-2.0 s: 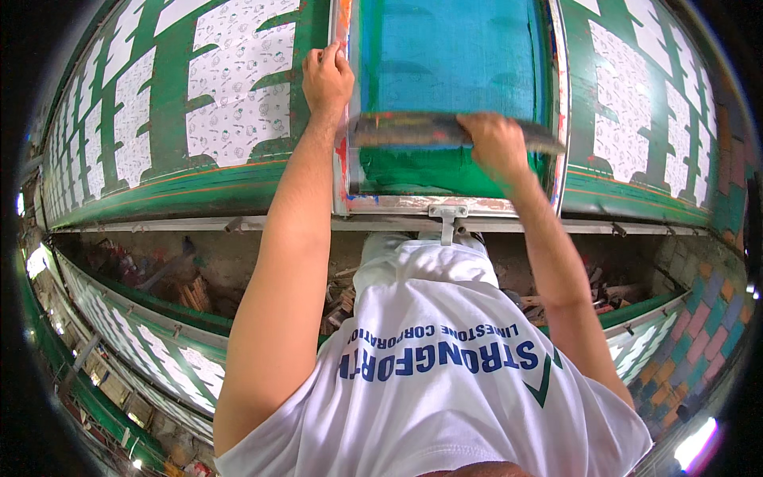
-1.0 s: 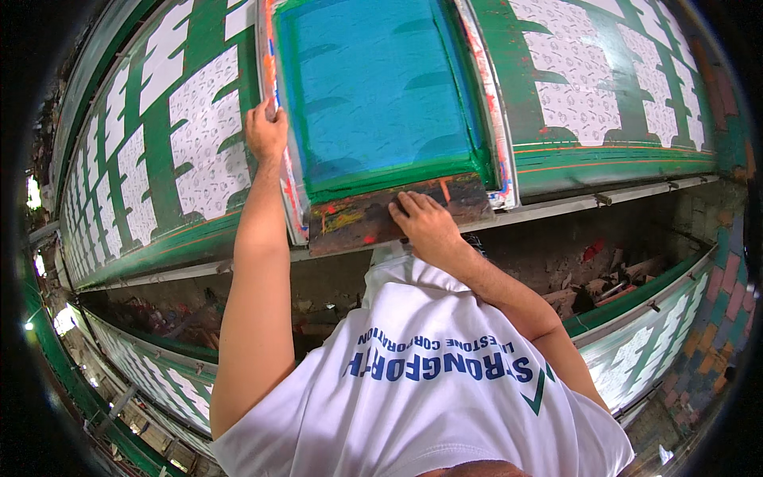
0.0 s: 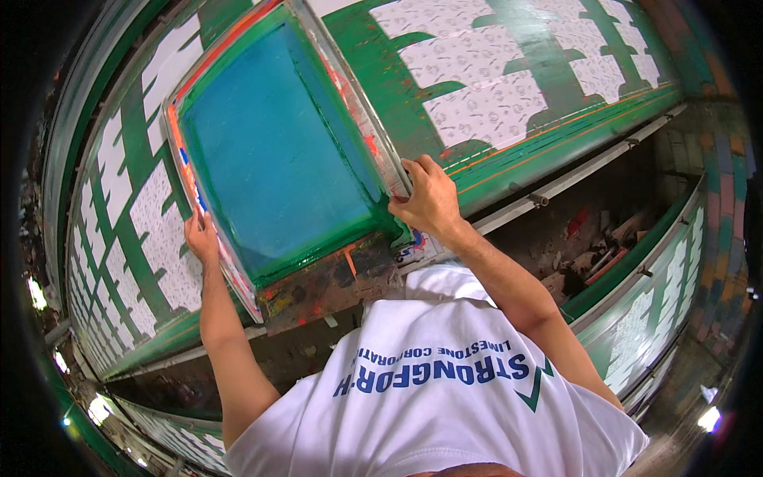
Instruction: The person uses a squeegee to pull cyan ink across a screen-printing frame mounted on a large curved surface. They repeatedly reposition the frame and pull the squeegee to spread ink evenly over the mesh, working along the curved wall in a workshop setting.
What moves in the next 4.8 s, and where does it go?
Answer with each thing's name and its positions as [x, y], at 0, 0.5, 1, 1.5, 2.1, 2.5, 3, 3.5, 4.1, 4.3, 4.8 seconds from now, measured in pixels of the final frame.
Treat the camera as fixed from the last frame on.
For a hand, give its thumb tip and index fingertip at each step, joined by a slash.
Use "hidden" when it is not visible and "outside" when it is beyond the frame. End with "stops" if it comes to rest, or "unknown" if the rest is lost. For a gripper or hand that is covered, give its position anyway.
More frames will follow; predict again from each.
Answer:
screen-printing frame with blue mesh: [277, 155] [402, 80] [453, 69] [458, 75] [457, 84] [464, 79] [461, 82] [457, 80] [463, 87] [458, 82] [463, 74]
paint-stained wooden squeegee: [328, 284] [462, 203] [515, 183] [514, 186] [517, 180] [517, 175] [453, 63] outside [439, 19] [471, 69] [517, 167]
left hand: [206, 211]/[196, 206] [285, 129]/[268, 119] [350, 114]/[333, 101] [360, 117]/[343, 106] [373, 108]/[357, 99] [377, 103]/[363, 95] [368, 113]/[363, 100] [364, 117]/[360, 103] [363, 111]/[358, 101] [366, 108]/[360, 97] [369, 100]/[360, 94]
right hand: [399, 198]/[408, 161] [529, 115]/[533, 92] [560, 117]/[561, 96] [561, 123]/[564, 100] [545, 195]/[530, 184] [535, 176]/[519, 159] [465, 61]/[451, 51] outside [444, 21]/[444, 16] [488, 69]/[479, 66] [533, 162]/[516, 150]

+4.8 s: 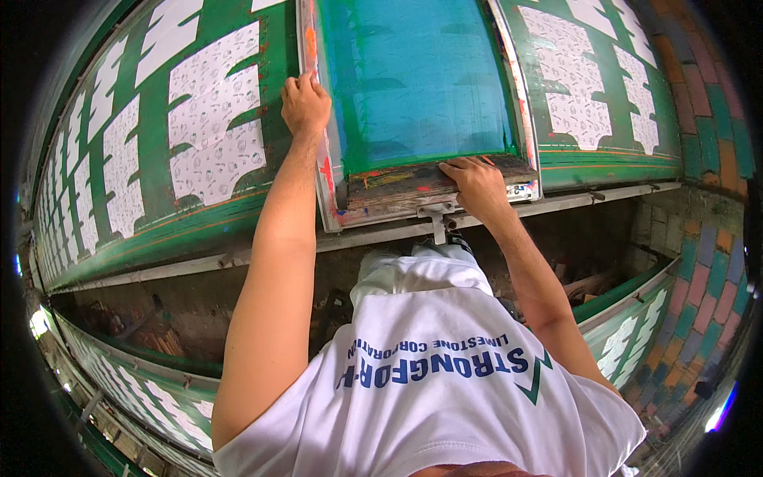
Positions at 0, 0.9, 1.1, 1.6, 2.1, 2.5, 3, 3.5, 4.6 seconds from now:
screen-printing frame with blue mesh: [420, 78] [403, 85] [421, 79] [423, 73] [524, 68] [561, 78] [563, 83] [545, 82] [558, 88]
paint-stained wooden squeegee: [439, 181] [449, 203] [445, 202] [449, 206] [550, 179] [585, 181] [582, 183] [586, 181] [564, 81]
left hand: [316, 82]/[310, 75] [304, 89]/[293, 80] [304, 90]/[292, 81] [295, 93]/[286, 82] [402, 53]/[392, 37] [479, 69]/[470, 53] [485, 74]/[478, 59] [493, 76]/[486, 62] [494, 77]/[494, 65]
right hand: [462, 182]/[444, 164] [505, 173]/[509, 149] [517, 146]/[527, 130] [521, 151]/[533, 124] [593, 138]/[599, 118] [612, 147]/[615, 129] [610, 151]/[614, 133] [613, 165]/[619, 148] [569, 87]/[565, 74]

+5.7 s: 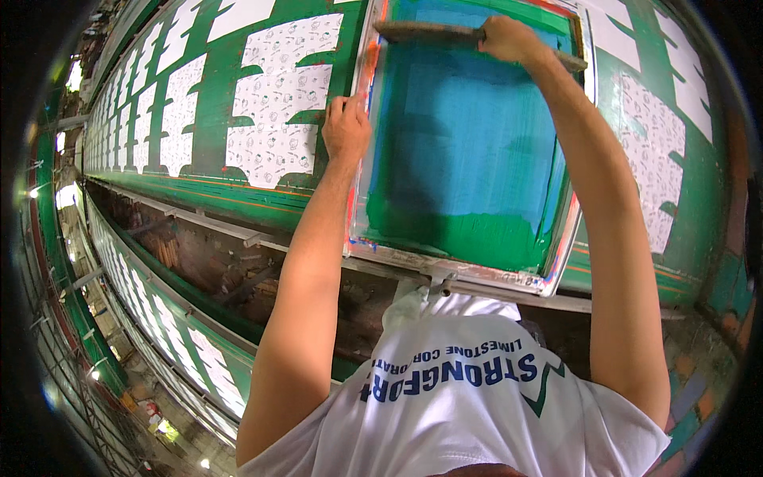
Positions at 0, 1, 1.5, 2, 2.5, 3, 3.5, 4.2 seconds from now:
screen-printing frame with blue mesh: [470, 137] [474, 122] [467, 114] [475, 121] [532, 119] [637, 173] [634, 180] [623, 176]
paint-stained wooden squeegee: [479, 41] [452, 253] [455, 266] [452, 265] [510, 271] [615, 292] [613, 293] [605, 286]
left hand: [359, 107]/[360, 95] [363, 96]/[363, 86] [358, 96]/[355, 87] [356, 105]/[349, 91] [383, 84]/[376, 65] [553, 131]/[551, 111] [556, 140]/[553, 120] [570, 143]/[566, 128]
right hand: [485, 44]/[488, 41] [461, 256]/[460, 241] [528, 248]/[545, 225] [550, 224]/[568, 209] [605, 230]/[619, 213] [662, 255]/[671, 242] [658, 256]/[668, 242] [618, 306]/[620, 289]

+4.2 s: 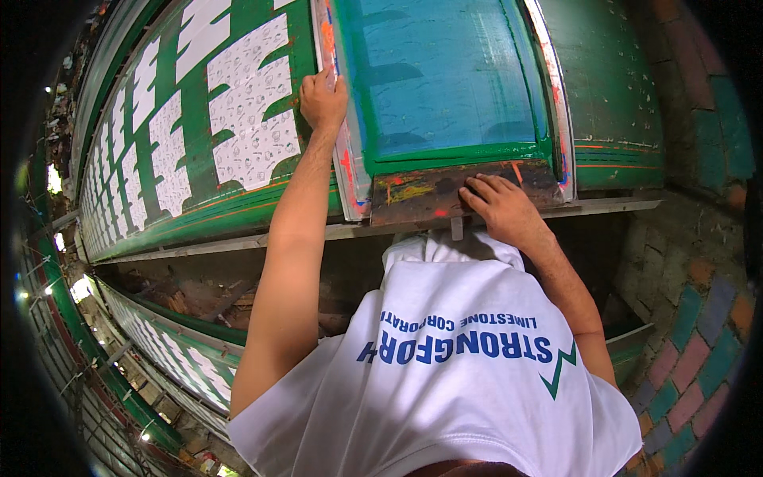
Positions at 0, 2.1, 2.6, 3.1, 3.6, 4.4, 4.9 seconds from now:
screen-printing frame with blue mesh: [439, 69] [427, 76] [426, 72] [422, 70] [422, 70] [413, 70] [380, 99]
paint-stained wooden squeegee: [465, 194] outside [439, 130] [442, 177] [442, 210] [440, 208] [454, 228]
left hand: [340, 78]/[329, 69] [322, 96]/[319, 87] [324, 87]/[321, 81] [333, 87]/[321, 77] [323, 91]/[310, 83] [320, 96]/[311, 85] [277, 152]/[265, 144]
right hand: [485, 211]/[465, 188] outside [454, 135]/[446, 126] [458, 183]/[444, 165] [461, 228]/[441, 204] [537, 161]/[553, 143] [546, 141]/[551, 121]

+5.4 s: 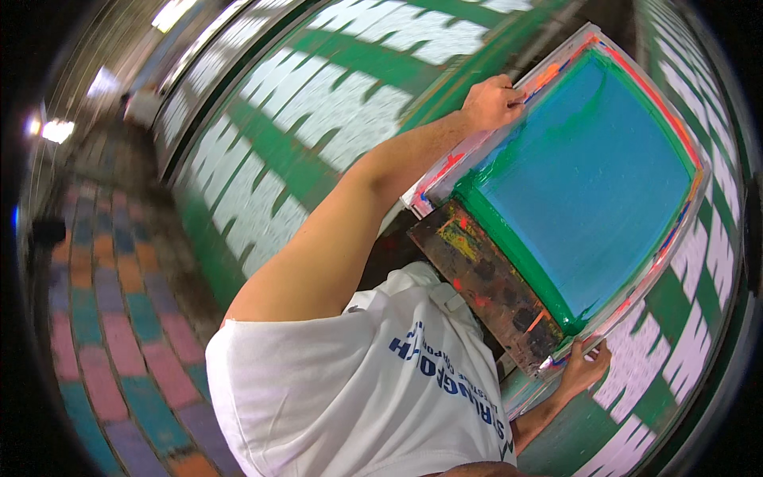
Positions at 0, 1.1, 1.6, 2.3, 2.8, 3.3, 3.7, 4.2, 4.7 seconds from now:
screen-printing frame with blue mesh: [584, 191] [277, 414] [309, 426] [298, 431] [307, 398] [306, 412] [291, 415] [285, 415] [277, 402]
paint-stained wooden squeegee: [486, 286] outside outside outside outside outside outside [220, 299] [199, 232]
left hand: [520, 112]/[523, 101] [213, 407]/[200, 399] [229, 415]/[216, 406] [230, 415]/[219, 406] [234, 411]/[222, 400] [233, 407]/[222, 398] [225, 409]/[223, 400] [227, 416]/[224, 409] [228, 416]/[224, 408]
right hand: [580, 342]/[601, 339] [439, 426]/[447, 396] [454, 440]/[464, 411] outside outside outside outside/[343, 475] [226, 307]/[215, 295] [202, 248]/[202, 225]

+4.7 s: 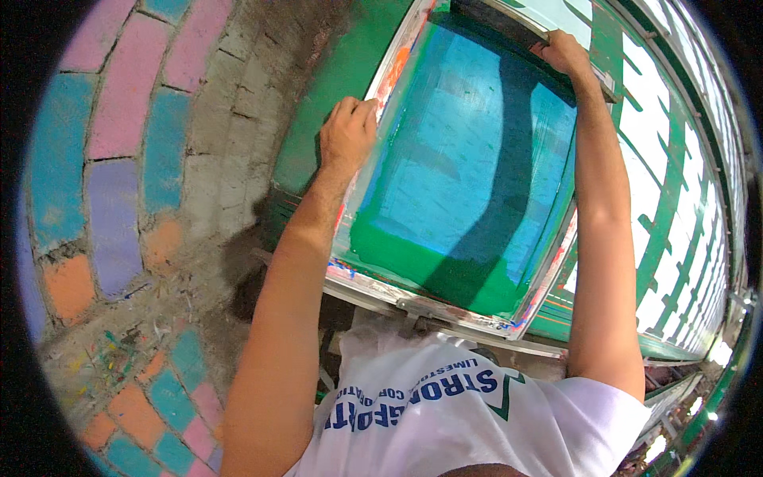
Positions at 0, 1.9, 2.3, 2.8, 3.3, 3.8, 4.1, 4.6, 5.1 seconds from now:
screen-printing frame with blue mesh: [471, 161] [483, 154] [492, 163] [496, 160] [522, 154] [607, 205] [620, 221] [621, 226] [617, 227]
paint-stained wooden squeegee: [539, 39] [451, 312] [444, 300] [449, 296] [473, 304] [580, 320] [591, 328] [592, 325] [587, 320]
left hand: [372, 112]/[374, 103] [378, 93]/[368, 90] [370, 90]/[358, 85] [383, 98]/[364, 82] [389, 91]/[365, 82] [530, 131]/[503, 122] [563, 171]/[543, 165] [570, 179]/[552, 173] [571, 183]/[556, 174]
right hand: [535, 48]/[545, 42] [507, 322]/[512, 310] [551, 279]/[556, 268] [534, 271]/[556, 256] [557, 279]/[578, 263] [619, 289]/[631, 273] [623, 300]/[635, 284] stops

